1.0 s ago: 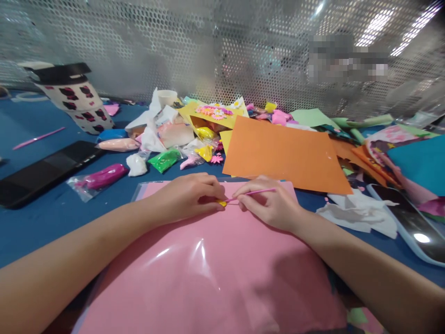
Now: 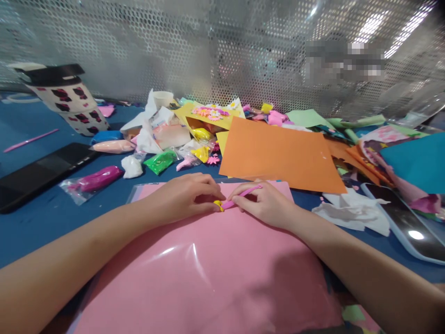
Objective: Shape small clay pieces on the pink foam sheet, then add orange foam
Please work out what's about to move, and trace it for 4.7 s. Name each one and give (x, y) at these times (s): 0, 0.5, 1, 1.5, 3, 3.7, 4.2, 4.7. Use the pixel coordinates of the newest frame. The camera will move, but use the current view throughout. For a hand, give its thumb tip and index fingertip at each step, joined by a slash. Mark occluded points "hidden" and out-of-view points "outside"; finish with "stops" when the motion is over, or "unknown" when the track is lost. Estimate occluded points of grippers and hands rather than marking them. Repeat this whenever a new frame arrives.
pink plastic sculpting tool: (242, 195) (254, 175) (255, 175) (253, 177) (251, 178) (252, 183) (251, 186) (256, 180)
small yellow clay piece: (219, 204) (214, 203) (216, 193) (216, 194) (215, 189) (220, 189) (219, 190) (210, 182)
left hand: (217, 205)/(223, 201) (221, 207)/(214, 207) (220, 196)/(221, 197) (220, 195)/(227, 197) (220, 193)/(215, 199) (219, 191)/(223, 195) (220, 193)/(226, 193) (217, 185)/(209, 193)
right hand: (233, 198)/(226, 208) (243, 175)/(250, 195) (243, 176)/(246, 191) (243, 178)/(243, 190) (241, 179)/(242, 192) (243, 183)/(231, 187) (238, 188)/(226, 190) (244, 181)/(236, 185)

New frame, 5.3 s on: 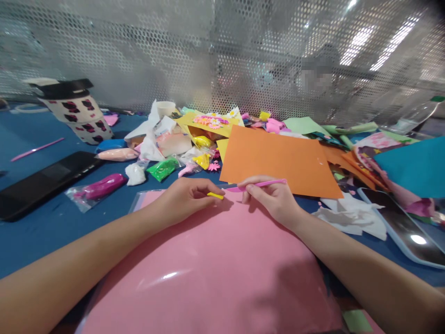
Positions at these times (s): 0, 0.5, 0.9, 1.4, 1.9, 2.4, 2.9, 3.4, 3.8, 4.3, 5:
pink plastic sculpting tool: (256, 185) (258, 184) (252, 200) (245, 204) (241, 211) (242, 215) (251, 210) (242, 222) (243, 216) (248, 208) (253, 227)
small yellow clay piece: (216, 195) (218, 201) (220, 209) (219, 206) (213, 210) (214, 209) (213, 212) (213, 210) (213, 211) (212, 206) (222, 223)
left hand: (222, 197)/(219, 201) (225, 205)/(223, 206) (226, 215)/(218, 206) (220, 209)/(218, 204) (219, 216)/(225, 207) (219, 215)/(225, 208) (216, 218)/(228, 199) (213, 216)/(222, 201) (206, 208)/(215, 208) (206, 209)/(213, 205) (221, 229)/(212, 225)
right hand: (245, 186)/(238, 191) (247, 186)/(234, 186) (237, 203)/(231, 202) (233, 208)/(226, 207) (231, 209)/(225, 210) (232, 213)/(226, 213) (240, 209)/(237, 217) (234, 219)/(229, 220) (234, 214)/(230, 215) (238, 206)/(232, 206) (246, 225)/(240, 228)

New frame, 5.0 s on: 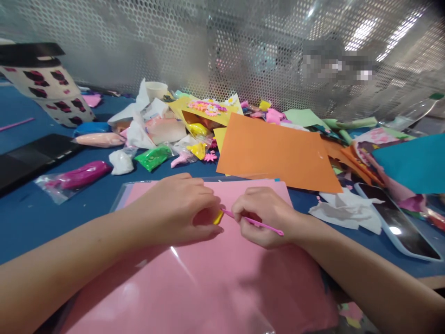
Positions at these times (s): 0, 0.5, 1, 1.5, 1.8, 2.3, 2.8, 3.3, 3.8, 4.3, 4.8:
pink plastic sculpting tool: (252, 222) (250, 224) (251, 228) (253, 218) (250, 221) (253, 214) (253, 209) (241, 200) (238, 199) (238, 202) (241, 201)
left hand: (218, 224)/(208, 219) (219, 224)/(209, 220) (218, 218)/(206, 224) (216, 217)/(208, 220) (215, 219)/(206, 223) (214, 214)/(215, 216) (208, 210)/(220, 214) (207, 209)/(217, 218) stops
right hand: (244, 220)/(238, 223) (243, 222)/(235, 225) (248, 223)/(239, 227) (245, 218)/(241, 221) (242, 221)/(235, 223) (244, 213)/(239, 215) (235, 215)/(238, 212) (229, 211)/(231, 217) (226, 210)/(225, 216) (227, 209)/(223, 216) (232, 210)/(229, 216)

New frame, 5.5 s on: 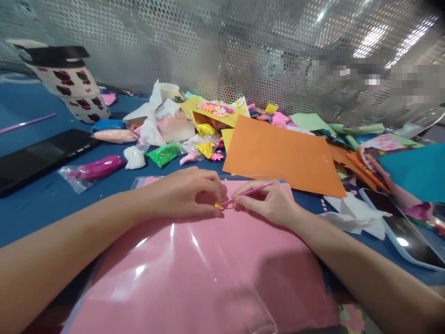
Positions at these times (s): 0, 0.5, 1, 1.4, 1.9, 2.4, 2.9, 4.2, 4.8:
left hand: (221, 212)/(224, 207) (212, 203)/(221, 207) stops

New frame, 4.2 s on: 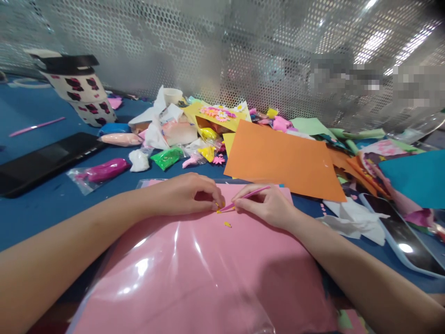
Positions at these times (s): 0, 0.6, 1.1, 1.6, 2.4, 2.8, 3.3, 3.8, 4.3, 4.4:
pink plastic sculpting tool: (245, 197) (244, 200) (242, 198) (243, 201) (243, 199) (243, 198) (244, 197) (247, 191) (253, 183) (253, 183)
left hand: (215, 206)/(222, 211) (215, 206)/(221, 212) (215, 205)/(221, 211) (215, 206)/(221, 212) (214, 206)/(220, 212) (215, 205)/(221, 211) (215, 205)/(221, 211) (217, 204)/(222, 209) (219, 203)/(222, 204) (219, 201)/(224, 202)
right hand: (235, 203)/(236, 211) (233, 207)/(232, 213) (231, 203)/(232, 209) (233, 208)/(232, 215) (232, 205)/(233, 214) (232, 203)/(231, 209) (232, 203)/(233, 210) (235, 196)/(236, 202) (242, 185)/(240, 189) (242, 186)/(240, 188)

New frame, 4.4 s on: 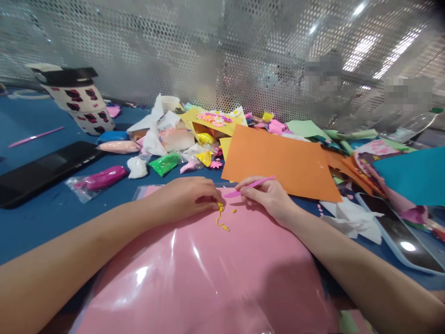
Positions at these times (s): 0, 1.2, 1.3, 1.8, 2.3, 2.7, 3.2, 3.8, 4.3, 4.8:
pink plastic sculpting tool: (249, 186) (257, 176) (257, 176) (257, 177) (255, 181) (254, 181) (255, 182) (258, 183) (258, 182) (261, 180)
small yellow clay piece: (220, 208) (225, 207) (225, 207) (216, 191) (217, 191) (218, 191) (218, 191) (225, 211) stops
left hand: (217, 205)/(222, 206) (234, 215)/(240, 216) (229, 211)/(233, 212) (221, 192)/(227, 189) (220, 192)/(226, 192) (220, 190)/(226, 191) (219, 192)/(227, 189) (221, 207)/(237, 207) (232, 225)/(243, 207) (234, 237)/(241, 188)
right hand: (238, 189)/(237, 192) (246, 176)/(243, 179) (247, 177)/(244, 179) (247, 177)/(244, 179) (243, 182)/(241, 185) (243, 183)/(241, 187) (243, 183)/(240, 186) (247, 183)/(240, 181) (245, 182)/(240, 183) (251, 178)/(245, 177)

